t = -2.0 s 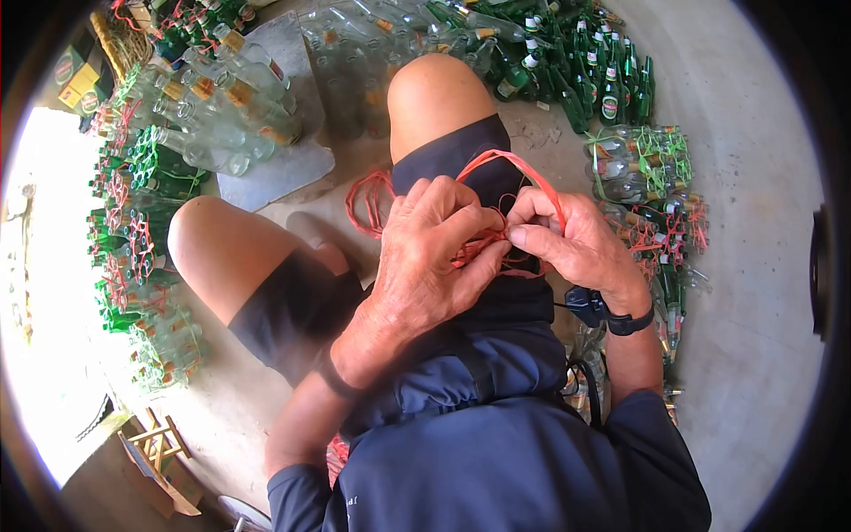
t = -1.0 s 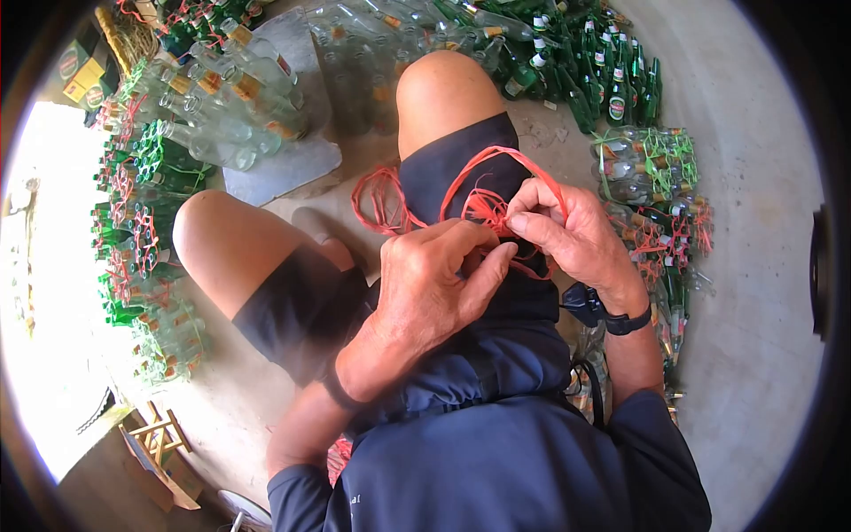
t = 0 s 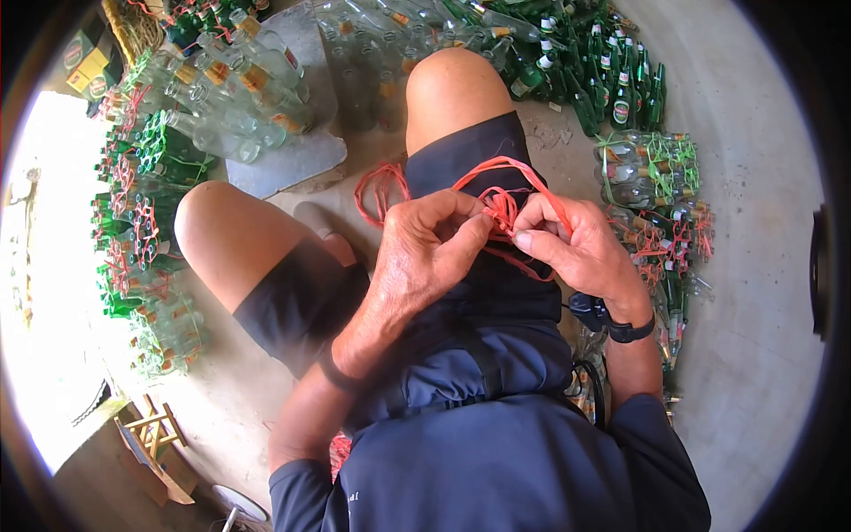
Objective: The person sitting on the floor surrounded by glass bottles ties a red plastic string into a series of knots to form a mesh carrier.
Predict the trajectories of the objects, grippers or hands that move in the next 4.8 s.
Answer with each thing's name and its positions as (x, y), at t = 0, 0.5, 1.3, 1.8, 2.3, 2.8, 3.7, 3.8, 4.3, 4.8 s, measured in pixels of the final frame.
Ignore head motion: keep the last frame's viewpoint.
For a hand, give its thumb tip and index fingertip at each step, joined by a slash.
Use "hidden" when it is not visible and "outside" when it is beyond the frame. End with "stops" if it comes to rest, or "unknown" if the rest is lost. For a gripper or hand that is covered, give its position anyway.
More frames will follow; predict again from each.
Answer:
red plastic string bundle: (500, 213) (499, 213) (506, 229) (515, 227) (556, 221) (550, 194) (488, 205) (483, 197) (450, 200) (447, 211)
left hand: (488, 219)/(483, 223) (489, 215)/(485, 224) (466, 211)/(464, 218) (462, 219)/(458, 231) (461, 222)/(457, 197) (544, 251)/(542, 241) (352, 125)/(417, 151) (348, 127)/(410, 152) (339, 147)/(406, 166) (166, 159)/(221, 165)
right hand: (521, 238)/(522, 238) (511, 251)/(520, 246) (540, 262)/(557, 268) (680, 237)/(675, 240) (763, 219)/(736, 193) (692, 62)/(648, 52) (694, 197)/(722, 117) (734, 179)/(746, 122) (463, 222)/(466, 208) (491, 224)/(497, 215)

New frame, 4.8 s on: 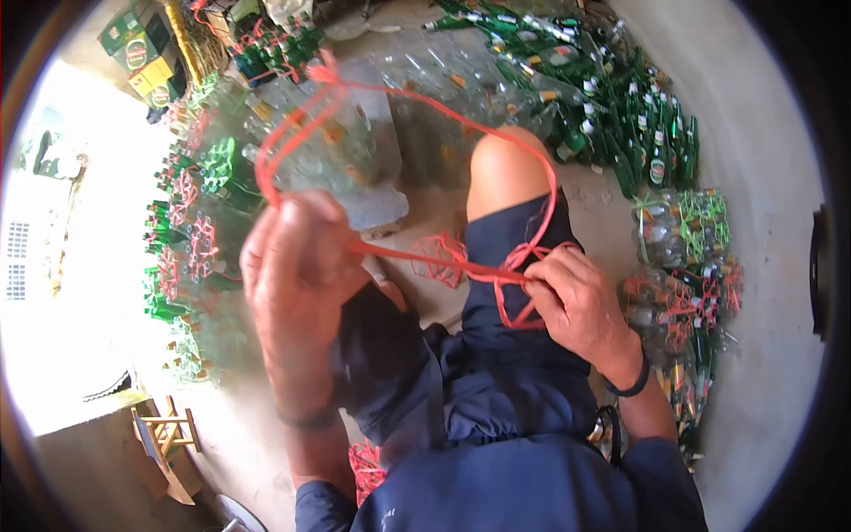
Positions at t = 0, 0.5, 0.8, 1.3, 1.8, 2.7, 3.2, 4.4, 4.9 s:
left hand: (288, 203)/(334, 217) (225, 210)/(244, 198) (173, 224)/(177, 217) (142, 225)/(149, 227) (249, 260)/(217, 231) (426, 265)/(424, 272) (235, 277)/(261, 270) (165, 370)/(169, 371) (265, 322)/(252, 288)
right hand: (535, 285)/(539, 278) (530, 293)/(534, 283) (543, 295)/(545, 286) (558, 283)/(557, 277) (541, 289)/(542, 283) (521, 293)/(516, 283) (541, 286)/(525, 257) (581, 265)/(575, 260) (558, 274)/(554, 271)

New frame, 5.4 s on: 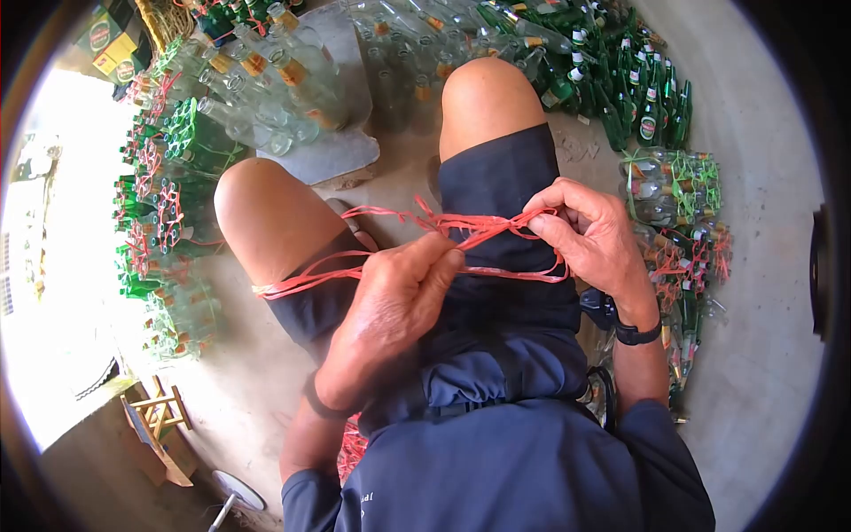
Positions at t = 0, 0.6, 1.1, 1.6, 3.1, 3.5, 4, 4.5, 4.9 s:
red plastic string bundle: (481, 229) (471, 232) (458, 234) (474, 229) (499, 234) (502, 241) (496, 244) (491, 254) (483, 261)
left hand: (459, 258)/(453, 264) (441, 244)/(436, 259) (436, 247)/(437, 263) (381, 303)/(387, 317) (499, 279)/(479, 276) (479, 263)/(466, 277) (475, 269)/(462, 277) (490, 311)/(471, 313) (492, 309)/(491, 295)
right hand: (535, 220)/(533, 216) (513, 236)/(513, 230) (487, 237)/(495, 237) (508, 218)/(514, 219) (523, 206)/(520, 212) (532, 214)/(522, 216) (518, 238)/(517, 238) (510, 236)/(512, 239) (494, 244)/(500, 248)

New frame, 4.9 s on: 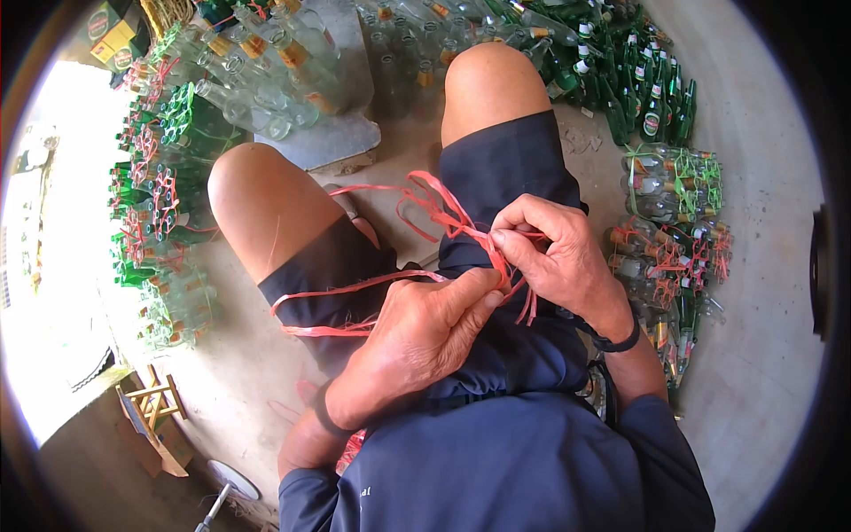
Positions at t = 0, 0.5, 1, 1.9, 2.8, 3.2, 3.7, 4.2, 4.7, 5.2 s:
red plastic string bundle: (489, 250) (462, 255) (462, 240) (474, 265) (482, 234) (487, 225) (491, 227) (485, 213) (469, 215) (472, 218)
left hand: (498, 300)/(496, 285) (491, 313)/(498, 296) (484, 287)/(483, 288) (439, 289)/(443, 293) (192, 340)/(202, 347) (179, 311)/(172, 295) (476, 257)/(469, 250) (142, 309)/(158, 300) (191, 233)/(188, 190) (432, 225)/(432, 231)
right hand: (500, 233)/(507, 237) (487, 248)/(490, 251) (481, 249)/(485, 247) (487, 240)/(491, 243) (519, 213)/(521, 216) (526, 207)/(527, 209) (520, 211)/(522, 214) (522, 201)/(525, 205) (506, 211)/(510, 212) (511, 209)/(514, 212)

